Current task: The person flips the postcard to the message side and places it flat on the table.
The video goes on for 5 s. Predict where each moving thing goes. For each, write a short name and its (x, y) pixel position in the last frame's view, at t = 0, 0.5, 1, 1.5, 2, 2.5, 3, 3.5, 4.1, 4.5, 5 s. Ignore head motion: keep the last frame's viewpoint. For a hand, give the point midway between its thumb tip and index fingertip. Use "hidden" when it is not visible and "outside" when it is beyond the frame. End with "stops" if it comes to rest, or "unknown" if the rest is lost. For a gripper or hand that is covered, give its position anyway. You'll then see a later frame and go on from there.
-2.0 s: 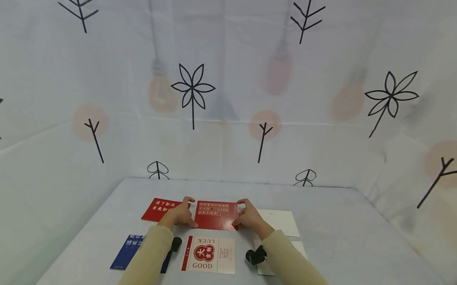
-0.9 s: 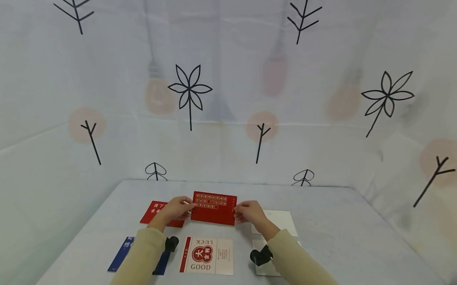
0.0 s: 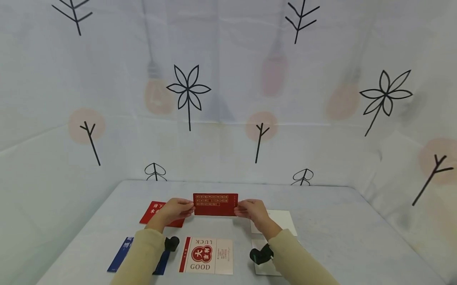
red postcard with rows of boxed characters: (216, 204) (215, 207) (214, 208) (214, 209) (214, 213) (214, 216) stops
left hand: (199, 206) (200, 206) (200, 206) (199, 206) (199, 211) (199, 214) (200, 216) (200, 217) (199, 211) (197, 210) (196, 218)
right hand: (245, 204) (243, 206) (242, 207) (243, 208) (241, 211) (241, 217) (241, 219) (240, 220) (239, 217) (236, 217) (232, 223)

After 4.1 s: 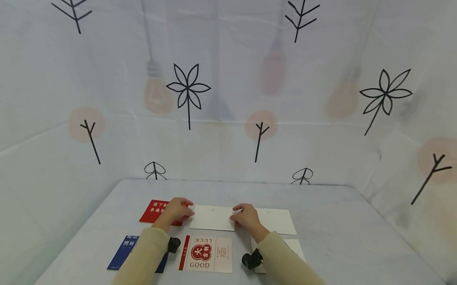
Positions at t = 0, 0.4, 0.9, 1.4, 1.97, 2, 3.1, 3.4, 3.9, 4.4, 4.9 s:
white and red GOOD LUCK postcard: (206, 253) (206, 253) (206, 253) (206, 253) (206, 253) (206, 253) (206, 253) (206, 252) (206, 251) (207, 244) (209, 237)
left hand: (198, 210) (197, 209) (196, 216) (196, 226) (194, 239) (194, 239) (191, 251) (191, 249) (190, 247) (190, 242) (192, 238)
right hand: (238, 216) (235, 216) (231, 222) (229, 230) (226, 239) (226, 240) (233, 250) (234, 251) (234, 248) (235, 244) (238, 234)

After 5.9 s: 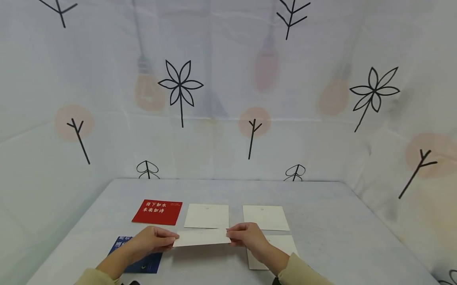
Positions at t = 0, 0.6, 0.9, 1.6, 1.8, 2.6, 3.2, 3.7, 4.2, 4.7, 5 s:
white and red GOOD LUCK postcard: (203, 237) (202, 243) (203, 249) stops
left hand: (183, 241) (183, 240) (185, 247) (185, 249) (184, 249) (182, 244) (171, 230) (160, 222) (153, 214) (146, 208) (148, 204)
right hand: (232, 235) (233, 242) (233, 244) (233, 248) (233, 247) (232, 244) (226, 235) (216, 231) (209, 226) (201, 221) (194, 217)

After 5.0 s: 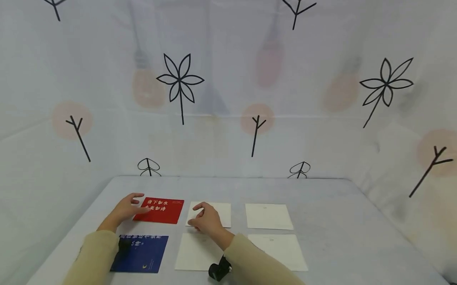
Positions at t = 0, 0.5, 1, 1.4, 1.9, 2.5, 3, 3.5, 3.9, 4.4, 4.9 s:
red postcard with white calligraphy: (159, 210) (161, 210) (160, 209) (161, 208) (158, 208) (156, 206) (154, 201) (153, 201) stops
left hand: (150, 203) (152, 206) (151, 208) (150, 207) (148, 207) (141, 206) (139, 202) stops
right hand: (196, 217) (183, 209) (182, 210) (184, 209) (184, 209) (182, 202) (182, 200) (183, 202) (183, 204) stops

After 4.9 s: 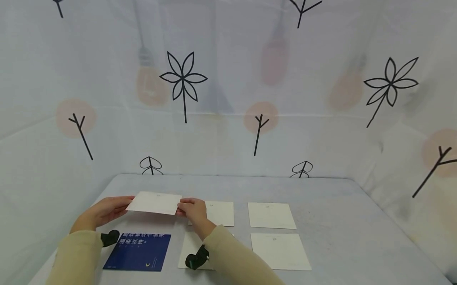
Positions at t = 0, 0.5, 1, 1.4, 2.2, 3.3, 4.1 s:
left hand: (139, 201) (138, 204) (140, 206) (139, 209) (139, 212) (134, 213) (129, 230)
right hand: (184, 204) (182, 205) (182, 209) (182, 210) (181, 212) (178, 214) (171, 229)

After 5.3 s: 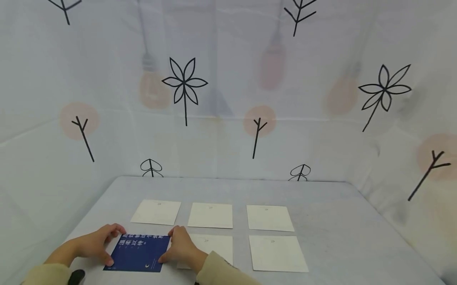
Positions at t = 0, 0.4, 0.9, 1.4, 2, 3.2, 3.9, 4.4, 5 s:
blue postcard with white text: (138, 253) (137, 251) (137, 242) (135, 232) (134, 227) (135, 234) (137, 238) (139, 242) (139, 247)
left hand: (124, 249) (124, 247) (123, 238) (119, 234) (114, 232) (117, 231) (121, 233) (122, 239) (123, 243)
right hand: (169, 250) (168, 247) (167, 241) (163, 235) (166, 227) (168, 228) (171, 232) (171, 238) (171, 244)

